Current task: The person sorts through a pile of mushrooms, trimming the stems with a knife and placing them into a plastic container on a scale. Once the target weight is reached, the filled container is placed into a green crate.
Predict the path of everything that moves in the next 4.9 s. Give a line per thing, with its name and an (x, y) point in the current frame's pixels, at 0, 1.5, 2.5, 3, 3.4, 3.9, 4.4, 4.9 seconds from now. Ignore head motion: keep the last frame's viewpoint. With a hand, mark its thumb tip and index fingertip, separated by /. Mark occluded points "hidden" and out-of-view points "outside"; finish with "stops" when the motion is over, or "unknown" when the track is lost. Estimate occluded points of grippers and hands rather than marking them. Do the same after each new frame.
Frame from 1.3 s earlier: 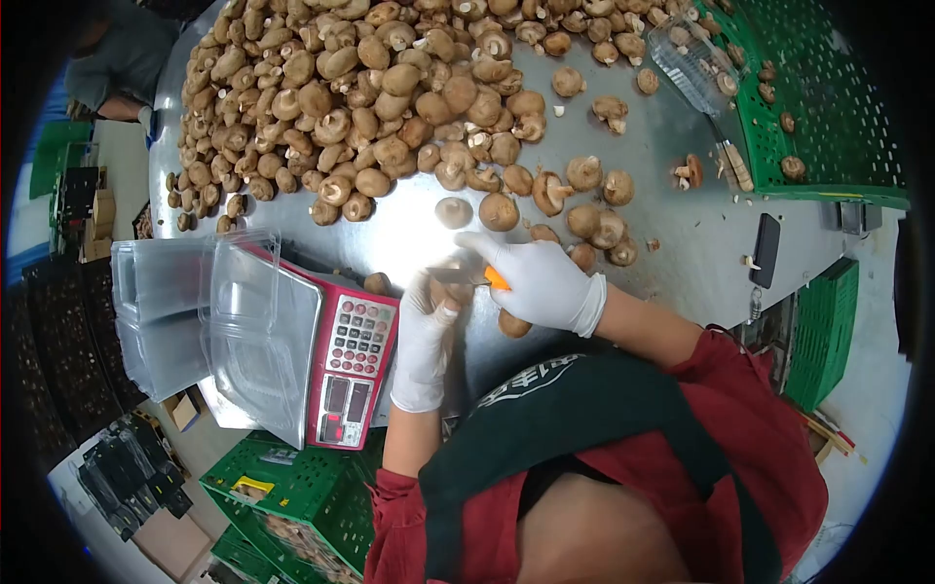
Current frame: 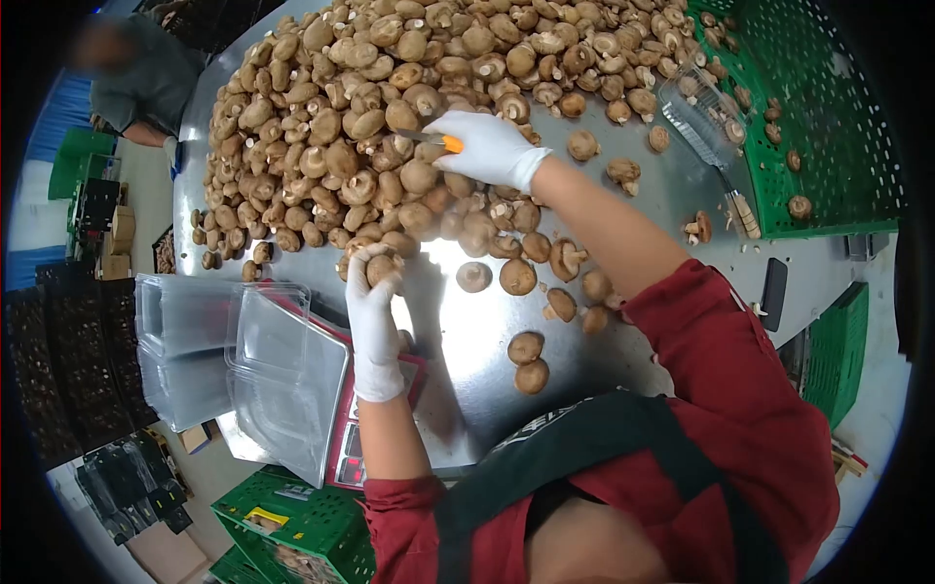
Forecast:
orange-handled knife: (444, 142) (549, 206) (560, 138) (581, 183) (538, 256) (566, 303) (627, 269) (632, 260)
handful of brown mushrooms: (383, 270) (275, 434) (294, 417) stops
handful of brown mushrooms: hidden hidden (445, 142) (451, 169) (441, 253) (425, 333) (294, 421) (295, 422)
large pale mushroom: hidden hidden (505, 134) (529, 177) (493, 260) hidden hidden hidden
round brown mushroom: hidden hidden hidden hidden hidden hidden (420, 221) (463, 183)
left hand: (397, 271)/(386, 247) (292, 436)/(257, 401) (437, 168)/(432, 129) (441, 169)/(429, 148) (403, 260)/(446, 228) (384, 334)/(407, 293) (272, 415)/(249, 401) (472, 197)/(457, 160)
right hand: (443, 159)/(426, 136) (539, 207)/(515, 176) (523, 140)/(510, 130) (543, 178)/(525, 170) (504, 287)/(513, 234) (537, 316)/(534, 270) (601, 274)/(605, 245) (612, 264)/(614, 238)

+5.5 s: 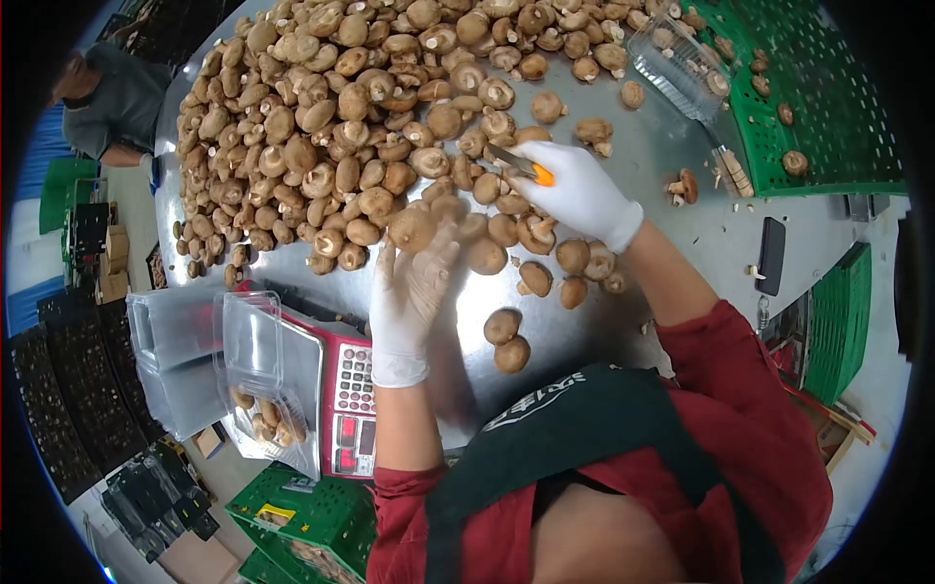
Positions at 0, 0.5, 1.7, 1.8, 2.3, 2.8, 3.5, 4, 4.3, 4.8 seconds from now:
orange-handled knife: (535, 171) (462, 112) (622, 156) (638, 165) (618, 152) (572, 136) (644, 196) (646, 180) (581, 252) (608, 236)
round brown mushroom: (412, 229) (406, 262) (420, 157) (414, 174) (420, 272) (456, 293) (456, 267) (456, 245) (475, 285) (483, 318)
small brown mushroom: hidden hidden (436, 153) (443, 168) (449, 244) (487, 258) hidden hidden hidden hidden
white-stemmed brown mushroom: hidden hidden hidden hidden hidden hidden (474, 110) (490, 187) (498, 234) (494, 275)
brown shiitake mushroom: hidden hidden (587, 146) (594, 163) (600, 167) (541, 145) (595, 168) (608, 165) (605, 178) (605, 178)
left hand: (380, 244)/(424, 222) (376, 265)/(395, 235) (434, 160)/(431, 138) (430, 163)/(427, 143) (441, 263)/(432, 248) (473, 287)/(475, 273) (481, 128)/(472, 93) (466, 212)/(471, 158) (493, 251)/(484, 203) (499, 289)/(487, 251)
right hand: (515, 184)/(509, 157) (451, 130)/(437, 107) (600, 165)/(605, 128) (614, 173)/(622, 138) (599, 160)/(595, 126) (547, 146)/(544, 143) (610, 160)/(595, 156) (628, 178)/(632, 146) (570, 252)/(550, 189) (602, 238)/(590, 181)

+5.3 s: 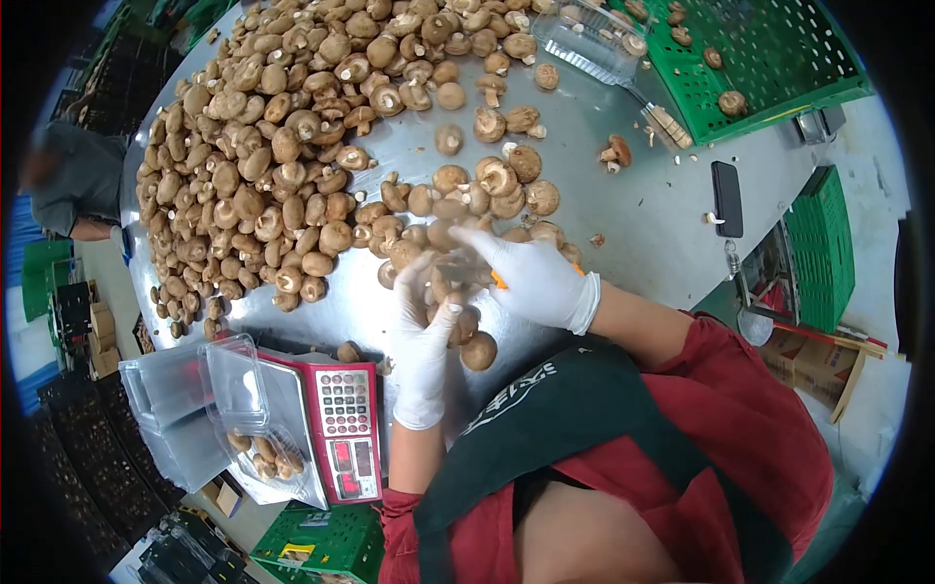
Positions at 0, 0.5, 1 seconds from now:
orange-handled knife: (495, 277) (486, 296) (502, 296)
round brown mushroom: (437, 310) (437, 316) (449, 324)
white-stemmed brown mushroom: (449, 282) (450, 292) (467, 304)
left hand: (457, 294)/(431, 256) (473, 304)/(425, 283) (466, 308)/(452, 301)
right hand: (489, 281)/(461, 232) (473, 304)/(445, 250) (486, 302)/(453, 257)

